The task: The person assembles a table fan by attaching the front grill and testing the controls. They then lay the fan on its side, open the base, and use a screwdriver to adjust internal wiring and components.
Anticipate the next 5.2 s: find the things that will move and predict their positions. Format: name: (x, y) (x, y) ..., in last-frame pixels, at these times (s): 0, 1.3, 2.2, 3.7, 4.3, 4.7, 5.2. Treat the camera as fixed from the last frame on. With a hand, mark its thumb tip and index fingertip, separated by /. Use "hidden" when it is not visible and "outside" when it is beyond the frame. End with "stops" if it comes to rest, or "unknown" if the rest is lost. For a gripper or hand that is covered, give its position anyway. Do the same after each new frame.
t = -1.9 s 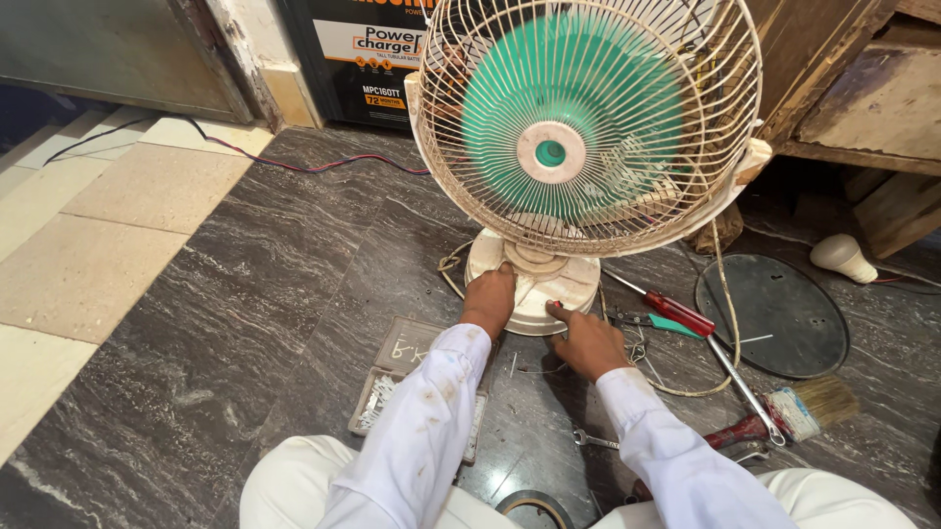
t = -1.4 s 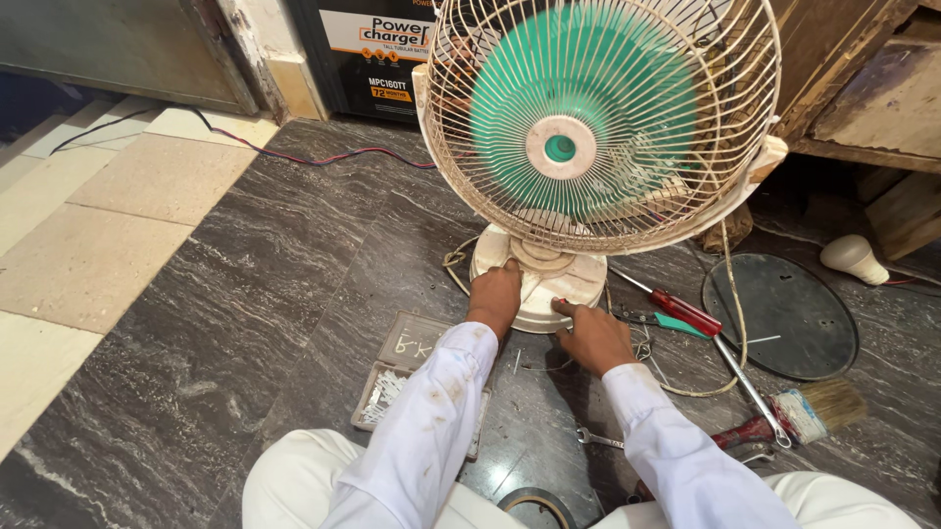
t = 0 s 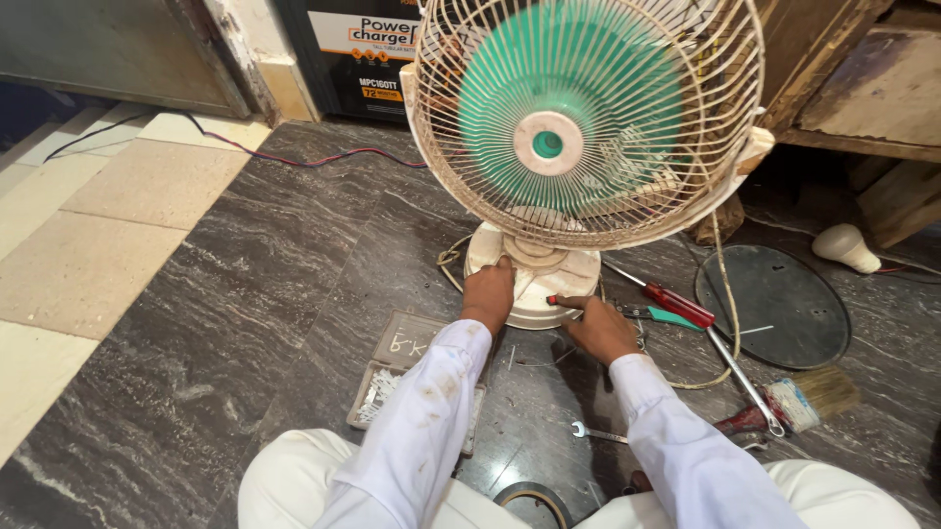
right hand: (563, 323)/(559, 300) (674, 253)/(676, 226) (656, 243)/(666, 231) (642, 155)/(645, 136) (641, 158)/(645, 136) (658, 158)/(661, 133) (664, 248)/(662, 218)

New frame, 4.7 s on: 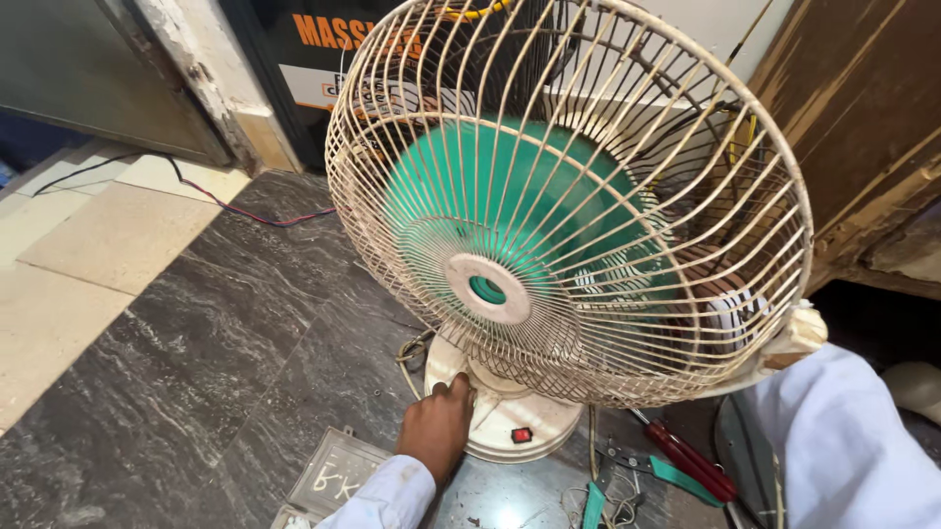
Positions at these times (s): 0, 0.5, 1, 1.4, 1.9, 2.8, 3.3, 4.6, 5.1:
white table fan with green blades: (547, 257) (550, 264) (527, 283) (484, 287) (439, 312) (358, 314) (322, 381) (301, 410) (320, 426)
beige fan power cord: outside outside outside outside outside outside outside outside (617, 445)
left hand: (470, 396)/(458, 391) (468, 393)/(457, 386) (458, 387)/(389, 336) (422, 395)/(430, 372) (416, 400)/(442, 404) (415, 432)/(459, 434) (399, 443)/(447, 440) (302, 513)/(350, 489) outside/(321, 526)
right hand: (668, 253)/(675, 221) (666, 386)/(666, 342) (650, 418)/(651, 367) (609, 399)/(606, 355) (388, 264)/(406, 242) (149, 304)/(188, 276) outside (465, 466)/(473, 451) (524, 465)/(521, 432)

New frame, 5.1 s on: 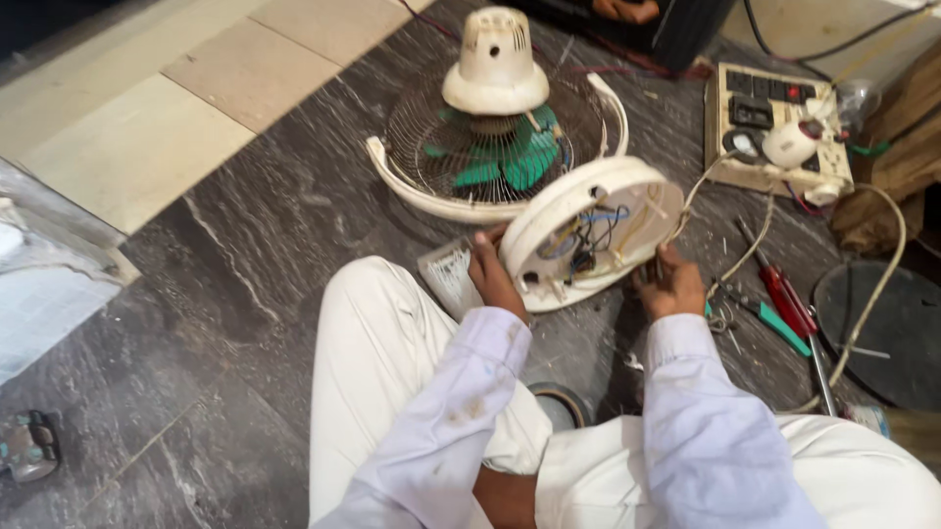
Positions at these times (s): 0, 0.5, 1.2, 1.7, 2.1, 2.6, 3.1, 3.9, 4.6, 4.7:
white table fan with green blades: (522, 169) (524, 163) (522, 159) (512, 161) (509, 162) (516, 163) (520, 170) (529, 165) (551, 148) (551, 144)
beige fan power cord: (750, 242) (796, 218) (837, 171) (765, 164) (747, 128) (762, 142) (799, 178) (787, 145) (727, 118) (737, 108)
left hand: (480, 242)/(508, 236) (533, 246)/(523, 226) (654, 234)/(668, 191) (599, 195)/(597, 186) (583, 184)/(578, 165) (584, 175)/(584, 158) (580, 161)/(583, 153) (569, 156)/(566, 170) (529, 145)/(535, 163) (542, 136)/(550, 152)
right hand: (662, 246)/(661, 229) (662, 231)/(666, 215) (605, 230)/(616, 196) (600, 213)/(591, 201) (601, 232)/(591, 205) (645, 238)/(661, 233) (603, 255)/(593, 235) (630, 245)/(628, 240) (648, 229)/(649, 223) (647, 228)/(648, 219)

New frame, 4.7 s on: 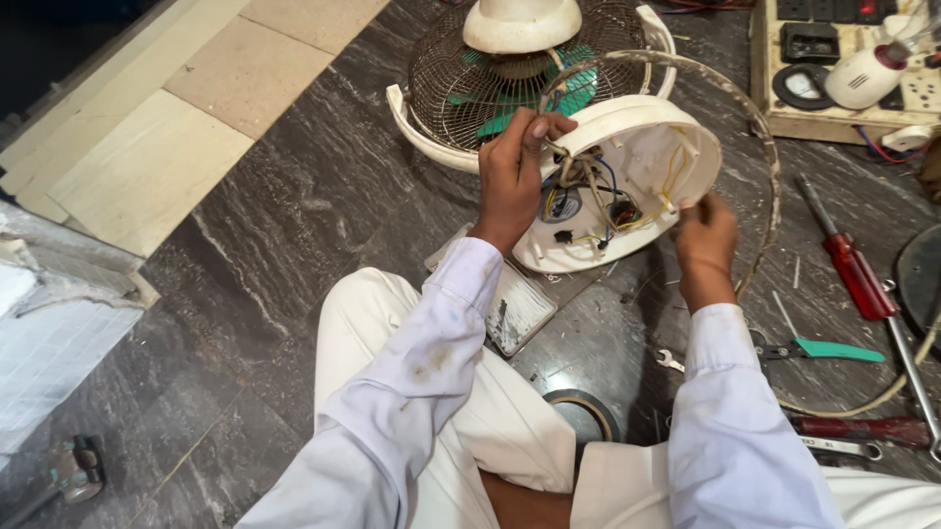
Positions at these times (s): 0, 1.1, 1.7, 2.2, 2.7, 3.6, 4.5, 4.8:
white table fan with green blades: (559, 121) (535, 108) (548, 114) (536, 113) (533, 90) stops
round black base cover plate: (923, 287) (923, 287) outside outside (824, 338) (582, 261) (620, 175) (625, 171)
beige fan power cord: (750, 110) (785, 162) (779, 169) (764, 171) (680, 241) (771, 143) (785, 154) (786, 155)
left hand: (536, 120)/(552, 135) (574, 160)/(558, 119) (569, 152)/(555, 113) (563, 132)/(548, 89) (571, 133)/(556, 95) stops
right hand: (685, 203)/(686, 192) (780, 304)/(747, 302) (936, 349)/outside (884, 311)/outside (787, 307)/(832, 267) (620, 225)/(627, 187) (569, 214)/(683, 156) (568, 198)/(693, 157)

